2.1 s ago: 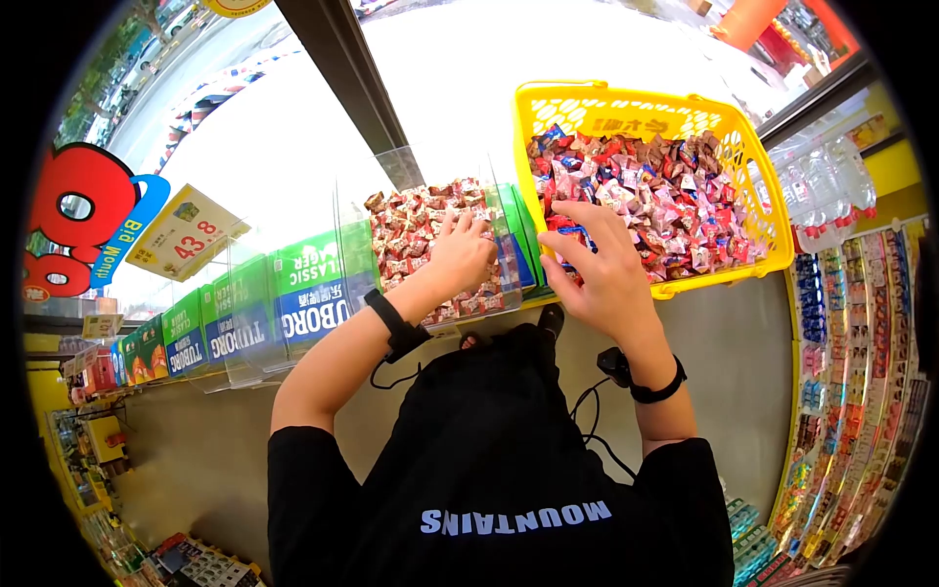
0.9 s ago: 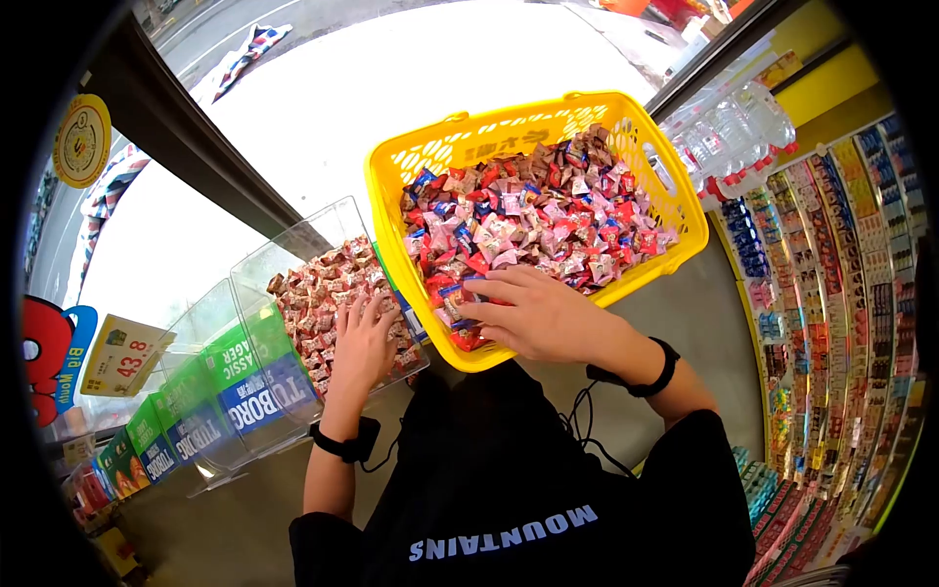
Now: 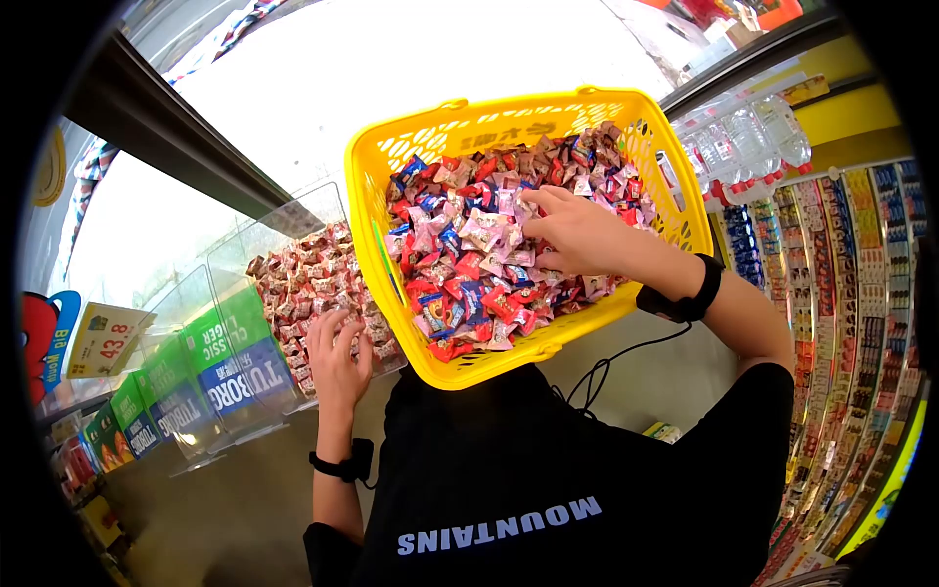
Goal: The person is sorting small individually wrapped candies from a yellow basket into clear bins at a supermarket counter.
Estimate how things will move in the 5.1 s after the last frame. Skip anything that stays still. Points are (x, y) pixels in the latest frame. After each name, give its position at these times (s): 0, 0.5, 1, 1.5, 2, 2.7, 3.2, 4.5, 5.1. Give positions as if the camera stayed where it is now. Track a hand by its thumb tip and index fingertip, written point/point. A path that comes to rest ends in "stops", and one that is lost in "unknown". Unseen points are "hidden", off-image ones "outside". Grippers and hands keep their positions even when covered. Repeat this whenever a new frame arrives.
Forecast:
small red-and-cream wrapped candy: hidden hidden (484, 349) (348, 434) (320, 404) (300, 404) hidden hidden hidden
left hand: (361, 337)/(358, 329) (361, 339)/(359, 333) (369, 363)/(367, 345) (346, 425)/(346, 416) (323, 419)/(310, 408) (303, 413)/(288, 403) (293, 405)/(273, 394) (355, 363)/(344, 344) (349, 361)/(339, 338)
right hand: (540, 262)/(528, 236) (538, 256)/(525, 248) (502, 344)/(491, 336) (347, 450)/(335, 443) (339, 413)/(331, 409) (317, 405)/(308, 400) (304, 399)/(291, 384) (462, 378)/(444, 363) (471, 340)/(442, 346)

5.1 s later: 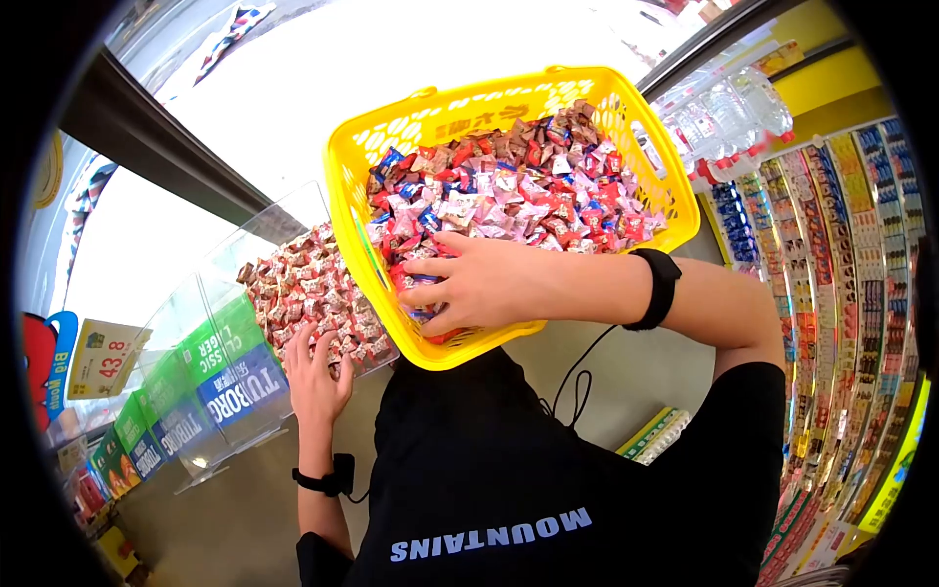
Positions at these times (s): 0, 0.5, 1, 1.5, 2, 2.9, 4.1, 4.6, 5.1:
right hand: (459, 321)/(430, 330) (546, 220)/(492, 218) (532, 218)/(485, 213) (485, 285)/(447, 285) (557, 220)/(529, 212) (500, 260)/(478, 248) (481, 279)/(440, 269) (431, 235)/(394, 201) (476, 270)/(431, 250)

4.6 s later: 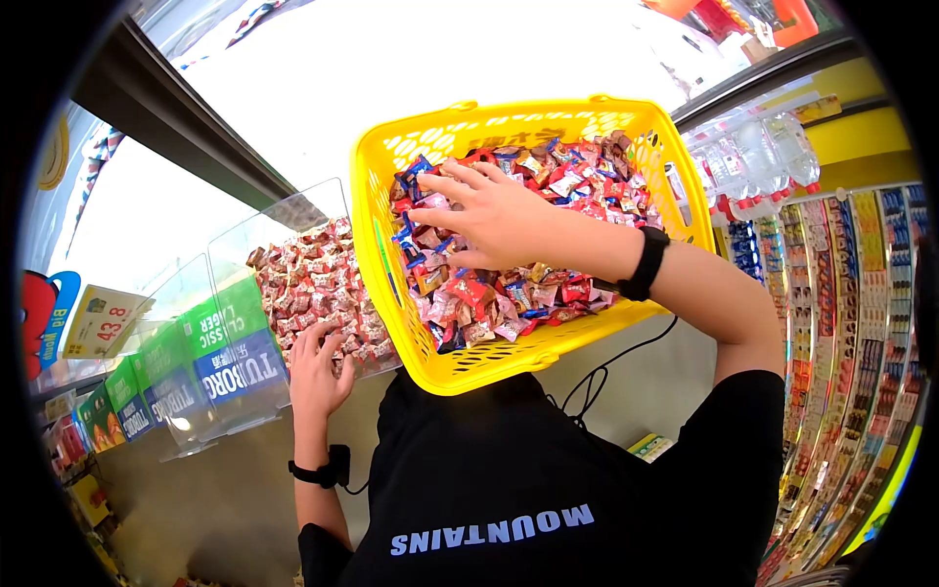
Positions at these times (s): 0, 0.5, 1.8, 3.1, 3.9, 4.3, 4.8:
left hand: (346, 358)/(341, 339) (345, 358)/(338, 341) (346, 358)/(339, 339) (661, 246)/(669, 229) (541, 275)/(559, 241) (596, 266)/(615, 235) (606, 276)/(617, 249)
right hand: (451, 254)/(418, 215) (491, 295)/(449, 267) (548, 220)/(514, 186) (690, 220)/(696, 202) stops

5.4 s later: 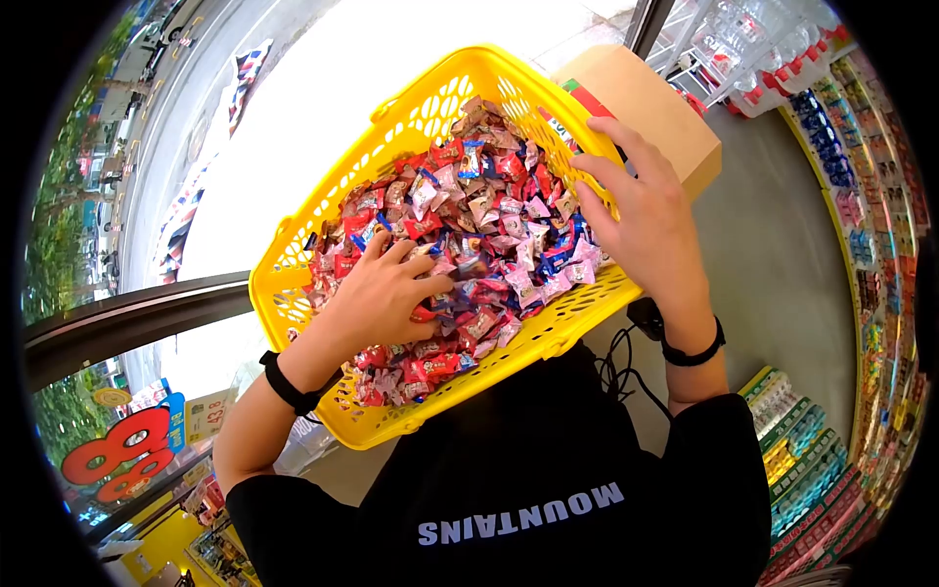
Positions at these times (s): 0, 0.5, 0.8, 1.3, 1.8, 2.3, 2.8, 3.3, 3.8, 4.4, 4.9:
left hand: (428, 330)/(443, 288) (498, 331)/(525, 240) (491, 286)/(516, 208) (476, 259)/(520, 204) (450, 241)/(481, 221) (375, 336)/(404, 288) (369, 375)/(381, 309) (329, 382)/(309, 350) (321, 386)/(309, 361) (335, 425)/(307, 405) (322, 435)/(307, 431)
right hand: (582, 187)/(584, 162) (578, 189)/(578, 162) (583, 190)/(584, 167) (582, 192)/(581, 167) (584, 192)/(583, 168) (578, 193)/(578, 169) (575, 207)/(564, 178) (497, 222)/(481, 205) (494, 193)/(486, 192) (328, 422)/(320, 411) (326, 437)/(311, 427)

